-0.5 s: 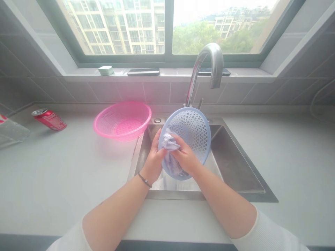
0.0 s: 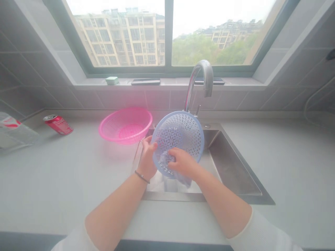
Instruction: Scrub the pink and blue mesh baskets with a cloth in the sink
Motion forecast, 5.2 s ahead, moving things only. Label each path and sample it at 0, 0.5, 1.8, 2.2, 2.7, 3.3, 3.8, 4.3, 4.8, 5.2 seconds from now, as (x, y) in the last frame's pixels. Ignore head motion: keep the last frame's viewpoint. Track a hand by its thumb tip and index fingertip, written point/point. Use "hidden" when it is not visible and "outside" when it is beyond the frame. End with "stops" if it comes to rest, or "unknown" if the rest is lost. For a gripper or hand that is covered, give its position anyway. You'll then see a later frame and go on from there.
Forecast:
blue mesh basket: (178, 143) (187, 143) (179, 142) (188, 138) (186, 145) (176, 142) (184, 146) (183, 148) (178, 145) (188, 150)
light purple cloth: (178, 173) (175, 149) (172, 163) (185, 163) (175, 178) (170, 170) (171, 161) (170, 171) (171, 171) (178, 156)
left hand: (157, 142)/(154, 136) (175, 158)/(163, 135) (158, 146)/(154, 133) (180, 171)/(168, 138) (174, 159)/(168, 136) (160, 148)/(154, 134) (166, 149)/(163, 136) (159, 147)/(159, 144) (161, 147)/(159, 133) (172, 153)/(169, 137)
right hand: (169, 164)/(169, 162) (171, 147)/(169, 144) (170, 165)/(164, 156) (177, 145)/(173, 140) (168, 162)/(164, 151) (169, 169)/(162, 164) (166, 156)/(165, 148) (164, 163)/(163, 149) (166, 166)/(163, 161) (171, 148)/(170, 142)

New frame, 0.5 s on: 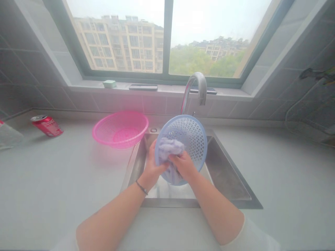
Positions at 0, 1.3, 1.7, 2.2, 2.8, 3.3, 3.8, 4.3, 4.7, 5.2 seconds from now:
blue mesh basket: (182, 148) (174, 146) (183, 143) (180, 150) (171, 146) (179, 151) (178, 152) (173, 149) (183, 154) (173, 147)
light purple cloth: (171, 153) (167, 168) (179, 167) (169, 183) (165, 174) (166, 166) (164, 175) (165, 176) (173, 160) (166, 172)
left hand: (169, 163)/(159, 139) (154, 150)/(150, 137) (174, 175)/(164, 142) (169, 163)/(163, 141) (156, 152)/(150, 138) (162, 153)/(159, 140) (154, 151)/(155, 148) (157, 151)/(154, 137) (167, 157)/(165, 141) (152, 148)/(155, 137)
right hand: (166, 152)/(164, 148) (165, 169)/(159, 160) (172, 150)/(169, 145) (163, 166)/(159, 156) (164, 173)/(156, 169) (161, 161)/(160, 152) (159, 168)/(158, 154) (161, 170)/(158, 165) (166, 152)/(165, 146) (166, 172)/(157, 162)

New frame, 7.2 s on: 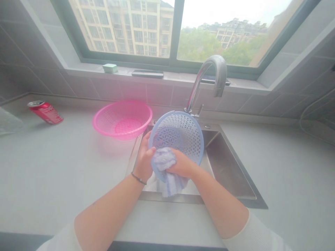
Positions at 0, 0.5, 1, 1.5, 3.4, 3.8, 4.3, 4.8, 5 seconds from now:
blue mesh basket: (176, 144) (189, 153) (180, 157) (179, 146) (185, 142) (184, 151) (187, 147) (186, 150) (188, 154)
light purple cloth: (167, 169) (180, 158) (173, 168) (170, 167) (187, 148) (171, 166) (170, 164) (175, 171) (177, 162)
left hand: (157, 146)/(155, 132) (173, 159)/(170, 136) (159, 148)/(169, 139) (164, 153)/(160, 132) (180, 164)/(167, 135) (167, 152)/(168, 137) (165, 158)/(165, 135) (173, 158)/(172, 141) (170, 155)/(169, 139)
right hand: (163, 168)/(158, 160) (174, 146)/(171, 140) (166, 157)/(165, 147) (162, 166)/(159, 155) (178, 140)/(172, 136) (164, 160)/(164, 150) (164, 160)/(164, 150) (169, 154)/(167, 148) (168, 153)/(167, 145)

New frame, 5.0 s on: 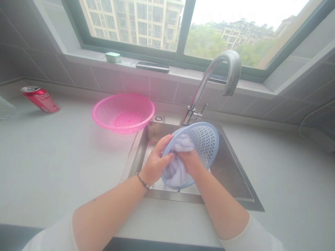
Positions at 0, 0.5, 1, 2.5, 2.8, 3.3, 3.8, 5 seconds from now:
blue mesh basket: (191, 153) (187, 154) (182, 145) (181, 149) (180, 150) (182, 149) (182, 148) (186, 143)
light purple cloth: (179, 160) (172, 171) (168, 172) (165, 171) (169, 174) (186, 150) (166, 174) (192, 161)
left hand: (173, 153)/(172, 137) (172, 149)/(167, 139) (158, 140)/(156, 134) (165, 147)/(166, 130) (164, 144)/(164, 133) (174, 165)/(173, 135) (164, 146)/(164, 131) (179, 172)/(178, 139)
right hand: (171, 151)/(169, 143) (166, 159)/(167, 153) (162, 169)/(161, 164) (160, 166)/(158, 157) (163, 167)/(160, 162) (188, 141)/(184, 135) (165, 170)/(159, 166) (188, 141)/(177, 140)

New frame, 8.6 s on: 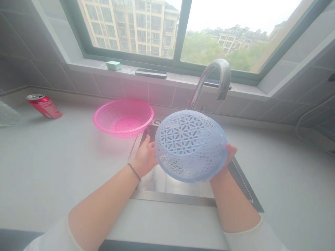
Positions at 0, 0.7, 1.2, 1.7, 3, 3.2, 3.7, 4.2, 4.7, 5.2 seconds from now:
blue mesh basket: (191, 146) (170, 146) (173, 153) (170, 154) (166, 163) (161, 154) (172, 162) (151, 143) (148, 140) (147, 136)
light purple cloth: hidden (182, 148) (195, 153) (183, 160) (184, 147) (176, 152) (198, 161) (184, 161) (188, 152) (170, 159)
left hand: (151, 135)/(163, 139) (171, 154)/(171, 138) (176, 173)/(188, 160) (173, 171)/(183, 154) (174, 162)/(177, 156) (170, 160)/(175, 159) (163, 166)/(172, 157) (128, 130)/(136, 120) (122, 126)/(131, 117) (130, 129)/(138, 120)
right hand: (224, 141)/(205, 130) (176, 156)/(179, 147) (189, 143)/(188, 140) (178, 152)/(179, 149) (178, 150)/(179, 145) (173, 156)/(172, 150) (192, 138)/(191, 137) (186, 142)/(184, 138) (176, 158)/(184, 146) (164, 167)/(161, 169)

